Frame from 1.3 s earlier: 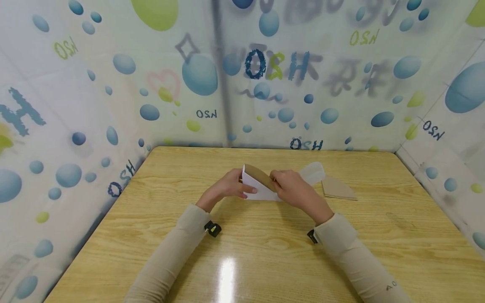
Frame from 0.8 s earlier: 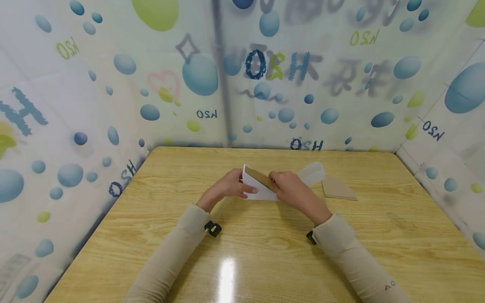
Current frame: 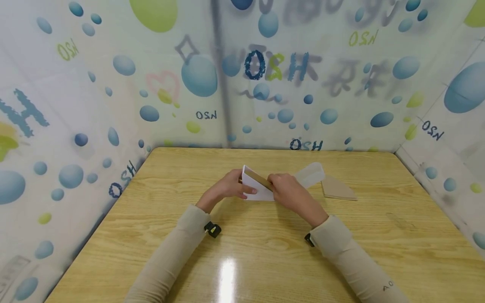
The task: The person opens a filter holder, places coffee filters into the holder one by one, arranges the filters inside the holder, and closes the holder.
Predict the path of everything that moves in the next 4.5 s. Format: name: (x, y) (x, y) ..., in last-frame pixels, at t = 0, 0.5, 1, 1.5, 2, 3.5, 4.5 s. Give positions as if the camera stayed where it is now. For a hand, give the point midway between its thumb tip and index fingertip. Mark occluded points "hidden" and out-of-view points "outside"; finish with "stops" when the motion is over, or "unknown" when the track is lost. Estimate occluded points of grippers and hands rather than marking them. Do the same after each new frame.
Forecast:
right hand: (265, 185) (265, 188) (264, 189) (265, 190) (265, 191) (265, 182) (282, 165)

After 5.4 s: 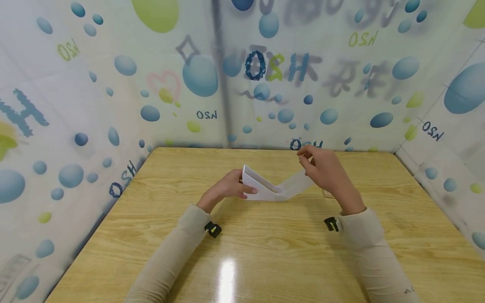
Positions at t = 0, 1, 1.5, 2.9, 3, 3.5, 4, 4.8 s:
right hand: (294, 157) (308, 152) (314, 151) (332, 168) (333, 171) (342, 183) (341, 188) (338, 194)

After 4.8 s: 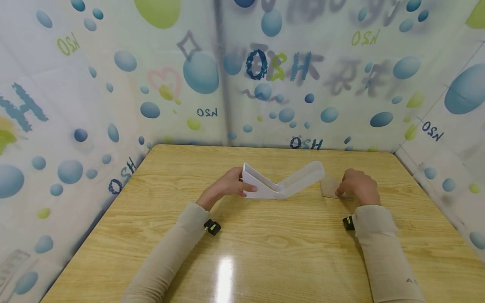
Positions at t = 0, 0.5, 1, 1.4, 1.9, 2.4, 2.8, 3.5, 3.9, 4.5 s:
brown paper coffee filter: (331, 187) (331, 187) (331, 187) (332, 186) (333, 185) (334, 183) (333, 179) (334, 169) (336, 161) (335, 152)
right hand: (338, 193) (337, 192) (337, 193) (338, 191) (339, 183) (342, 178) (343, 175) (345, 166) (346, 159) (346, 151)

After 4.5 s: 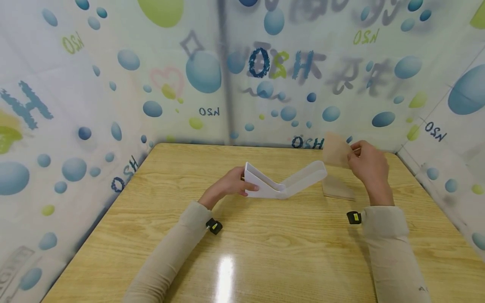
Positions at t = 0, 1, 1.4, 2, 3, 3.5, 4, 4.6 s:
brown paper coffee filter: (336, 151) (334, 145) (333, 145) (329, 145) (323, 145) (319, 146) (316, 147) (312, 148)
right hand: (347, 150) (346, 146) (345, 146) (340, 146) (333, 146) (329, 147) (327, 148) (321, 149)

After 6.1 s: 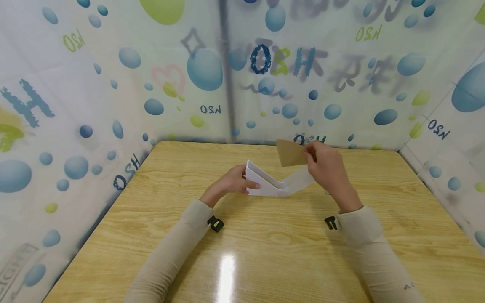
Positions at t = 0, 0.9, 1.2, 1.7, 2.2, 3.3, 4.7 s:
brown paper coffee filter: (292, 153) (278, 162) (275, 164) (272, 167) (269, 170) (266, 172) (265, 173)
right hand: (302, 152) (287, 160) (285, 161) (281, 164) (278, 167) (273, 172) (274, 173)

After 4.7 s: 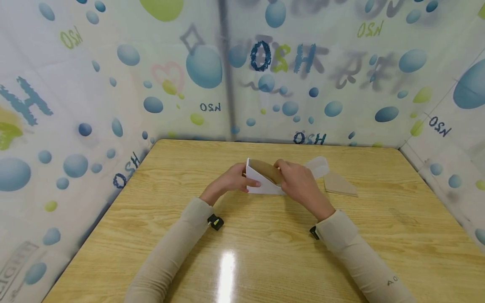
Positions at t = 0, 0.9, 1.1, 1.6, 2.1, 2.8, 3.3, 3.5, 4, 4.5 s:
right hand: (274, 171) (270, 174) (270, 176) (269, 177) (269, 178) (268, 181) stops

